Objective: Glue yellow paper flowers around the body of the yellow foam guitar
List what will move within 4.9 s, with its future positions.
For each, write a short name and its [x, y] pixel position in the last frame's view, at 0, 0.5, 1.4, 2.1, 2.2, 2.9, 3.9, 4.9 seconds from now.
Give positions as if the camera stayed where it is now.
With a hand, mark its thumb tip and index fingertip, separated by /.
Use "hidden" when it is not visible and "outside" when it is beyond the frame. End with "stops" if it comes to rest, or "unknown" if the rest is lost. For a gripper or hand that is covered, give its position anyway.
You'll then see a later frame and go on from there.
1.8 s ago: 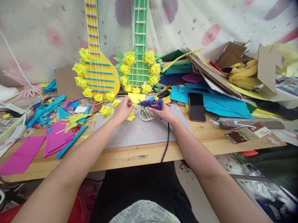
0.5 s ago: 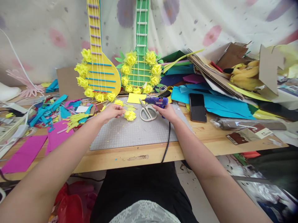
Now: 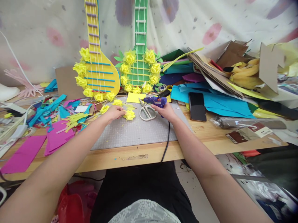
left hand: [129, 114]/[124, 114] [128, 113]/[124, 112] [125, 106]/[126, 102] [128, 105]/[130, 104] [127, 102]/[128, 100] [132, 105]/[132, 107] [134, 106]/[134, 108] [134, 105]/[135, 107]

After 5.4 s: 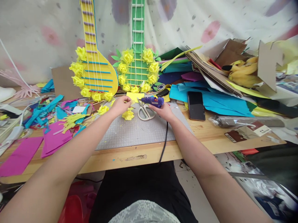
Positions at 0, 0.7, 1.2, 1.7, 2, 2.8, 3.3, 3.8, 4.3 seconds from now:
small yellow paper strip: [134, 102] [118, 104] [120, 104] hidden hidden hidden hidden hidden hidden
left hand: [132, 103]/[131, 104] [122, 108]/[120, 104] [126, 105]/[122, 107] [129, 109]/[126, 108] [130, 110]/[126, 110] [128, 113]/[128, 108] [128, 114]/[131, 109] [129, 114]/[130, 110] [128, 107]/[128, 105]

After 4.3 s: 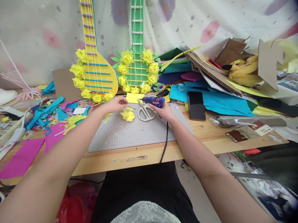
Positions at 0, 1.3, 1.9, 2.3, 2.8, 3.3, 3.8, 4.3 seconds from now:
left hand: [129, 107]/[128, 106] [128, 103]/[127, 103] [130, 105]/[132, 104] [135, 114]/[138, 110] [134, 107]/[133, 106] stops
right hand: [149, 105]/[151, 105] [149, 105]/[152, 107] [149, 104]/[153, 108] [151, 104]/[155, 109] [150, 104]/[153, 110] [146, 110]/[149, 112] stops

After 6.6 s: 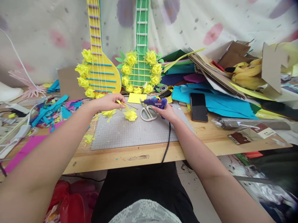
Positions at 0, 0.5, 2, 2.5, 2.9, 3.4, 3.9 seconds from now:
purple hot glue gun: [156, 103] [156, 103] [164, 103] stops
left hand: [125, 107]/[124, 106] [131, 112]/[132, 112] [131, 110]/[132, 110] [130, 112]/[128, 112] [130, 111]/[128, 111] [130, 111]/[129, 111] [129, 111]/[130, 110]
right hand: [151, 107]/[153, 107] [151, 107]/[153, 108] [135, 119]/[136, 106] [138, 115]/[135, 107] [138, 114]/[135, 107] [137, 115]/[132, 108] [137, 115]/[131, 109]

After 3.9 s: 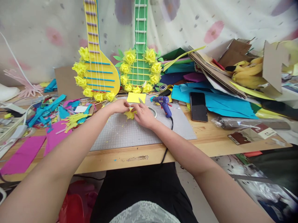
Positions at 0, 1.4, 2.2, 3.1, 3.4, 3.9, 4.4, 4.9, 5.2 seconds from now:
purple hot glue gun: [163, 103] [167, 95] [161, 97] [144, 96] [145, 100] [140, 106] stops
left hand: [128, 111]/[129, 110] [125, 111]/[128, 108] [126, 104]/[125, 103] [120, 110]/[121, 108] [121, 108]/[122, 111] stops
right hand: [136, 115]/[130, 108] [160, 99]/[162, 101] [155, 100]/[156, 102] [137, 101]/[141, 103] [138, 105]/[143, 109] [135, 111]/[137, 110] [135, 111]/[137, 110] [135, 110]/[136, 107] [133, 112]/[135, 109]

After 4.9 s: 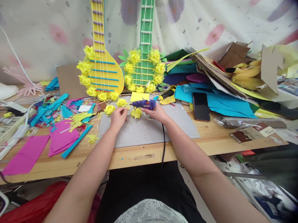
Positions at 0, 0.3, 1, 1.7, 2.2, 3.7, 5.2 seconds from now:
purple hot glue gun: [146, 104] [144, 105] [154, 98] [176, 102] [174, 103] [176, 106] [176, 106]
left hand: [127, 109]/[128, 112] [127, 109]/[128, 111] [126, 108]/[126, 110] [124, 106]/[122, 104] [125, 105]/[117, 104] [135, 112]/[134, 108] [137, 109]/[133, 107]
right hand: [140, 109]/[140, 106] [139, 111]/[139, 108] [148, 102]/[151, 103] [169, 105]/[172, 109] [168, 106]/[174, 102] [137, 109]/[141, 105] [141, 111]/[138, 103]

